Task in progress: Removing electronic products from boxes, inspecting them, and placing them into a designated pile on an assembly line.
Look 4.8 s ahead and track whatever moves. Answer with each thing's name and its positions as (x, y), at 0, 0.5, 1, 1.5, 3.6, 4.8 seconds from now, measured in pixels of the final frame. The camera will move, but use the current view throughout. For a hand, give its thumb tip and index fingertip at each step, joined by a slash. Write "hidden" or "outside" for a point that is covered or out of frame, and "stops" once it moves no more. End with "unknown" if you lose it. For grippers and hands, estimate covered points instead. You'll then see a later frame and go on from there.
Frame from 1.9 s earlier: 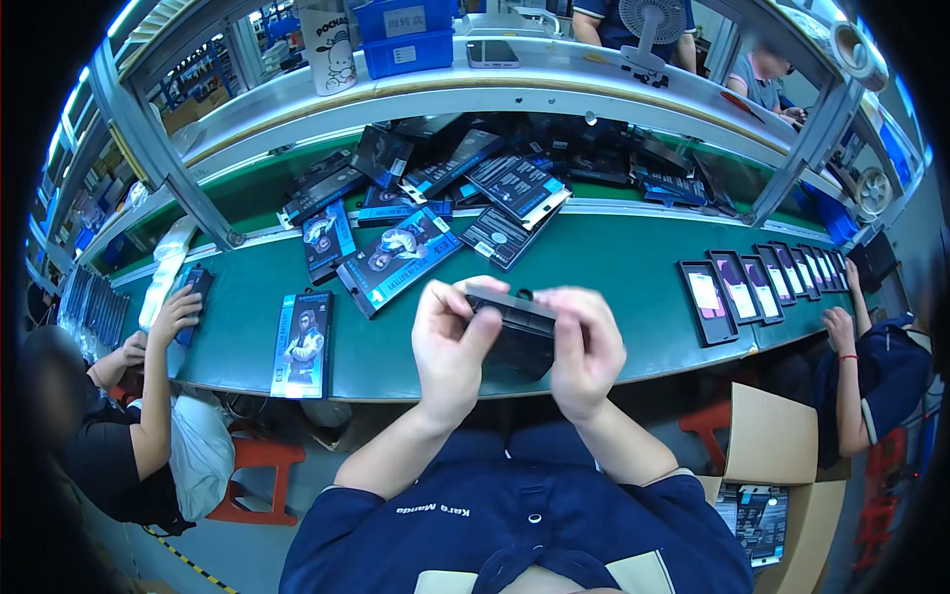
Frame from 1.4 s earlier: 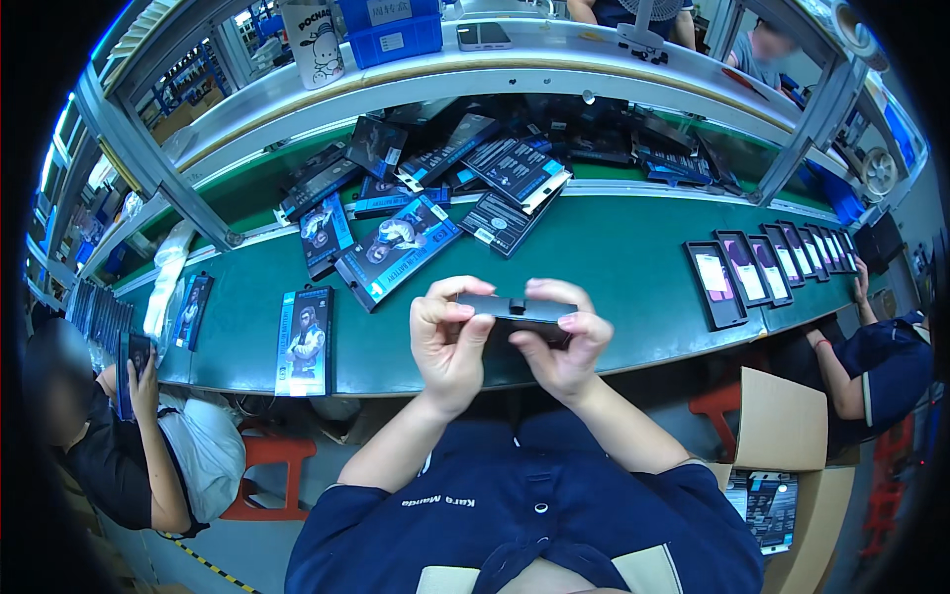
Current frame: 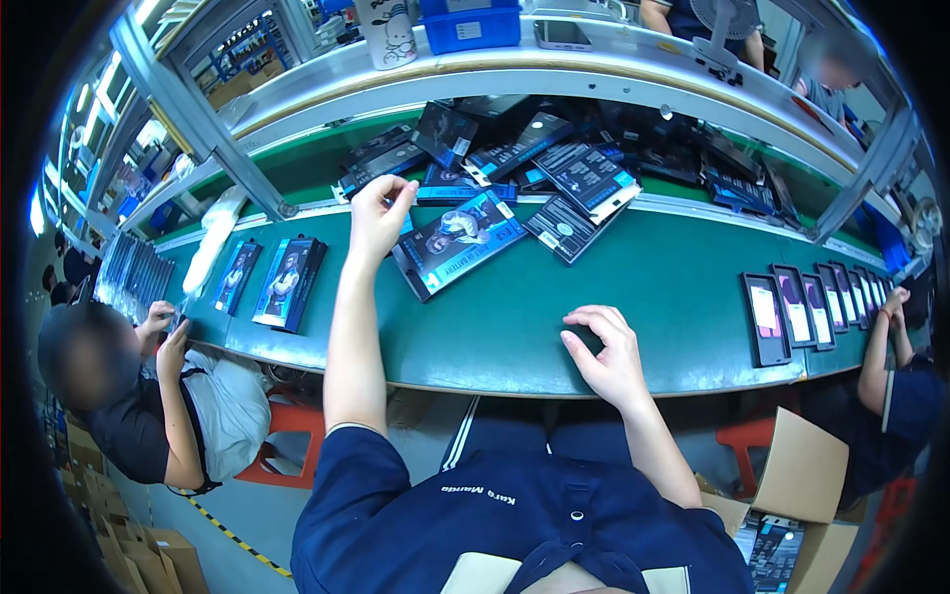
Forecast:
black and blue product box with white flap: (459, 242) (459, 242) (486, 242) (482, 245) (480, 252) (479, 254)
left hand: (414, 198)/(404, 205) (417, 271)/(409, 266) (429, 280)/(420, 268) (423, 272)/(414, 268) (420, 278)/(416, 269) (419, 280)/(413, 270)

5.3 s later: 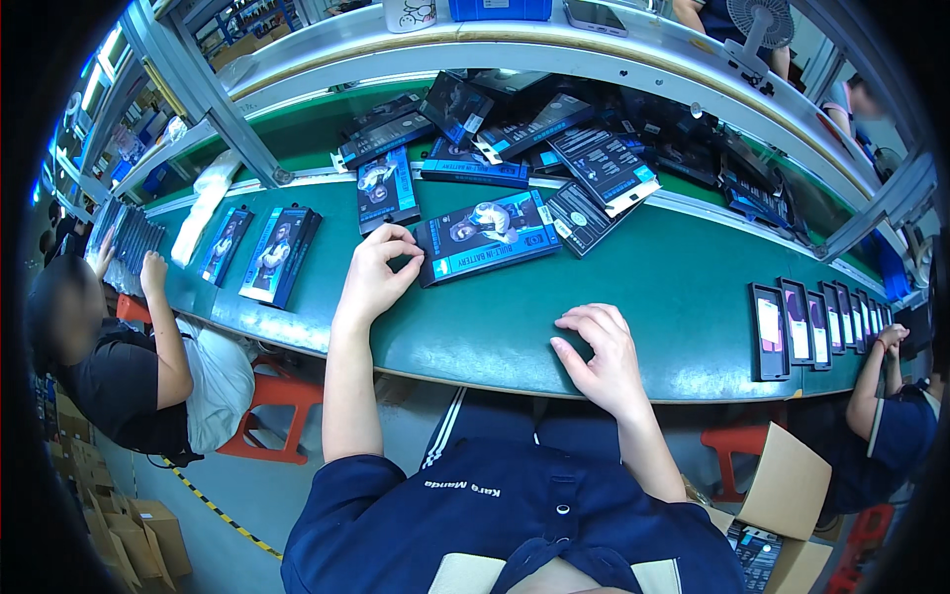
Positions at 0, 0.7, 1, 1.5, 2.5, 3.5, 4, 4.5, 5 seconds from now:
black and blue product box with white flap: (484, 238) (494, 231) (496, 230) (497, 230) (499, 228) (498, 234) (496, 232) (493, 234) (440, 302)
left hand: (416, 261)/(416, 252) (424, 256)/(419, 245) (428, 253)/(423, 241) (429, 248)/(426, 238) (423, 248)/(423, 240) (420, 250)/(418, 245) (422, 249)/(420, 241) (415, 252)/(412, 247) (393, 225)/(393, 200)

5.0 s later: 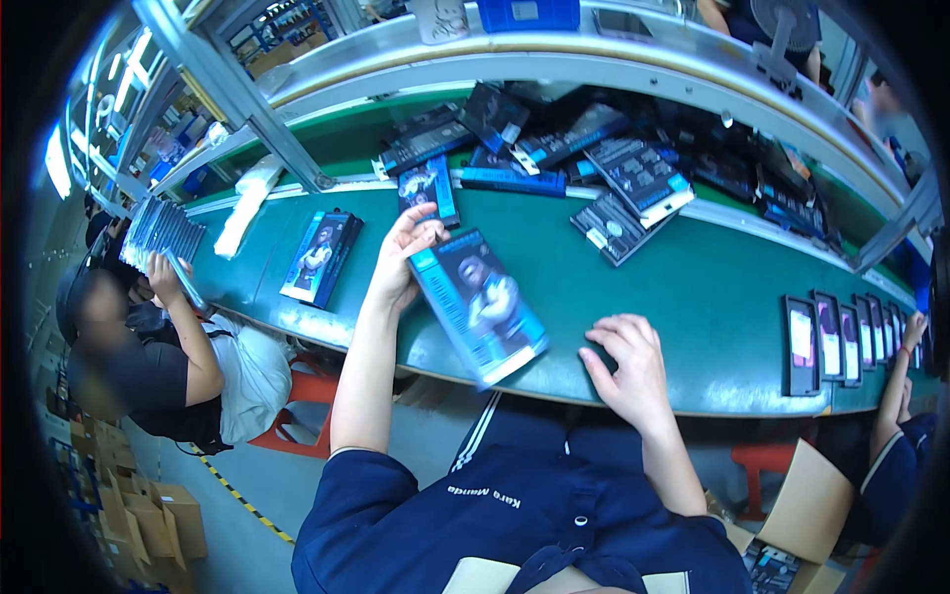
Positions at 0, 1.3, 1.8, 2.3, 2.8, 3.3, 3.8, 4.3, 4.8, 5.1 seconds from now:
black and blue product box with white flap: (478, 307) (604, 182) (600, 189) (602, 187) (611, 183) (596, 184) (619, 176) (629, 181) (640, 174) (596, 198)
left hand: (433, 232)/(433, 207) (589, 260)/(607, 236) (600, 272)/(623, 253) (578, 269)/(609, 260) (588, 272)/(607, 251) (584, 264)/(596, 234) (589, 267)/(604, 248) (596, 270)/(588, 255) (576, 248)/(590, 237) (604, 278)/(619, 252)
right hand: (589, 353)/(595, 337) (596, 278)/(631, 206) (597, 282)/(632, 198) (597, 280)/(637, 197) (604, 279)/(642, 199) (595, 277)/(627, 192) (618, 275)/(652, 201) (626, 275)/(658, 207) (640, 270)/(668, 209) (624, 280)/(648, 209)

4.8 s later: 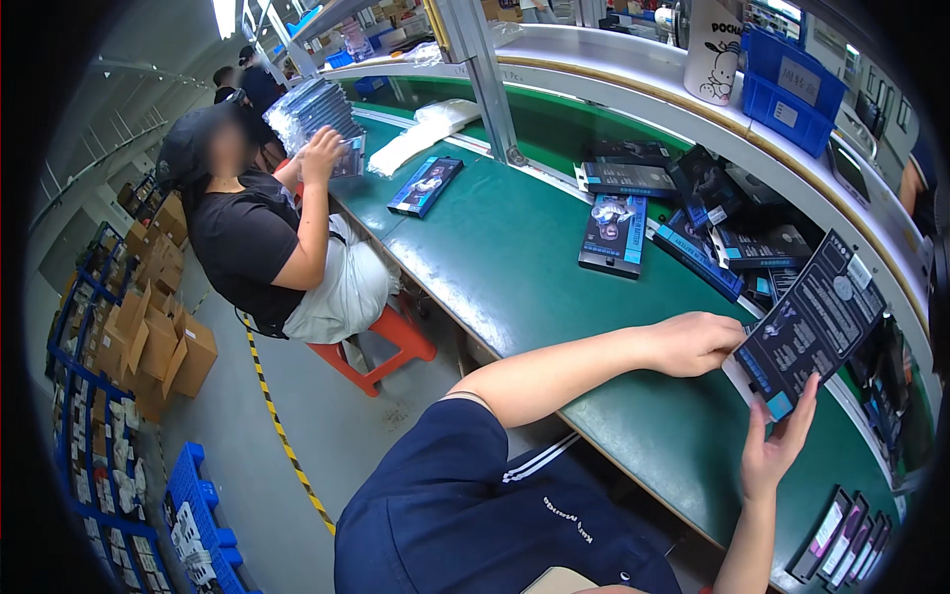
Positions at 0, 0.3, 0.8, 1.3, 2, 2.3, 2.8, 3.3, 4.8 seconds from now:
black and blue product box with white flap: (806, 325) (763, 325) (736, 328) (737, 320) (724, 326) (712, 333) (720, 330) (726, 326) (671, 434)
left hand: (725, 359)/(739, 355) (734, 400)/(754, 382) (724, 401)/(747, 388) (720, 398)/(748, 381) (715, 402)/(742, 389) (726, 406)/(749, 384) (732, 397)/(759, 373) (722, 403)/(751, 390) (724, 407)/(734, 388)
right hand: (759, 407)/(811, 370) (744, 408)/(795, 358) (768, 390)/(780, 360) (760, 390)/(770, 364) (760, 392)/(766, 365) (762, 394)/(766, 369) (770, 393)/(774, 368) (755, 394)/(761, 369) (732, 401)/(730, 401)

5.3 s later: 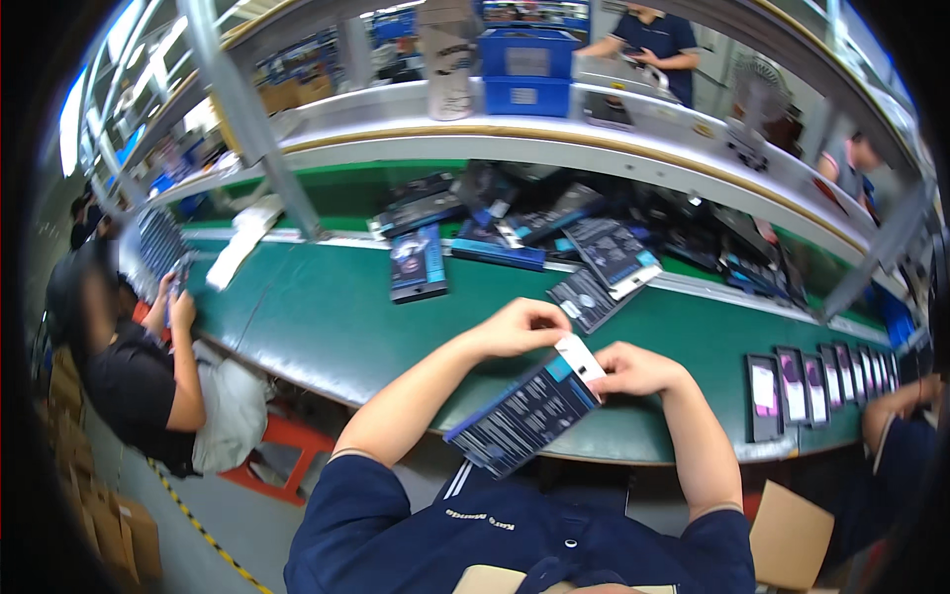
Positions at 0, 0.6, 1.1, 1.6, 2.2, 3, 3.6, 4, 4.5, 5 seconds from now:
black and blue product box with white flap: (525, 411) (539, 320) (558, 281) (558, 278) (551, 288) (543, 297) (560, 277) (564, 289) (544, 304) (575, 273)
left hand: (560, 340)/(565, 337) (458, 230)/(486, 238) (427, 221)/(457, 230) (434, 223)/(465, 234) (441, 225)/(475, 239) (445, 224)/(480, 240) (446, 225)/(482, 239) (454, 228)/(486, 244) (470, 245)/(502, 252) (479, 245)/(514, 258)
right hand: (585, 383)/(585, 387) (595, 347)/(590, 343) (595, 338)/(592, 331) (599, 339)/(599, 335) (598, 335)/(599, 339) (604, 333)/(610, 337) (606, 326)/(605, 327) (621, 321)/(618, 320) (620, 321)/(619, 324) (615, 325)/(619, 342)

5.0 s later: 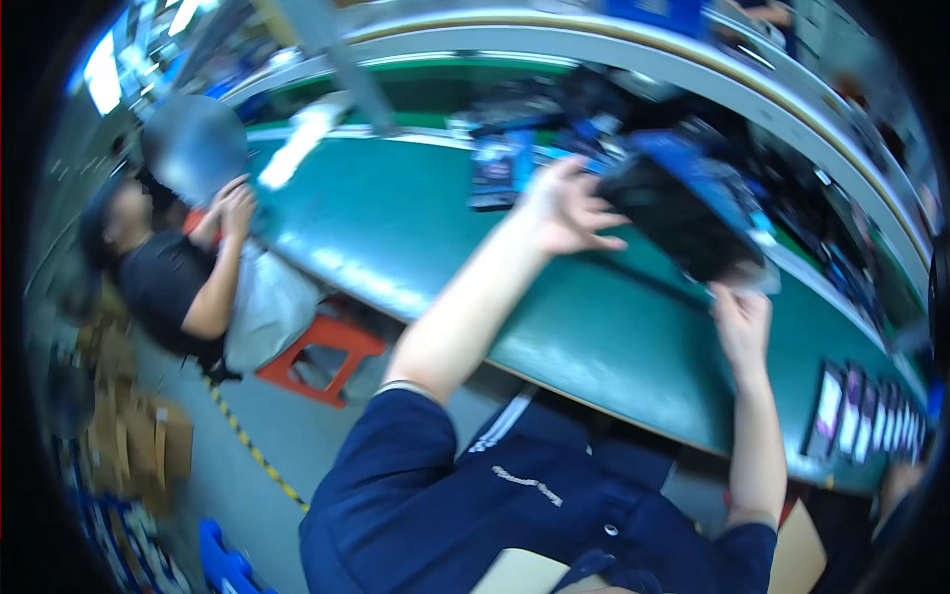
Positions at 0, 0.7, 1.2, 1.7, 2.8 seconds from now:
black and blue product box with white flap: (683, 212) (767, 200) (692, 199) (768, 180) (671, 269)
left hand: (580, 158)/(616, 180) (581, 146)/(636, 172) (542, 139)/(606, 137) (565, 156)/(626, 158) (562, 158)/(669, 162)
right hand: (716, 284)/(715, 303) (726, 274)/(720, 297) (707, 275)/(704, 300) (745, 276)/(727, 305) (629, 359)/(634, 347)

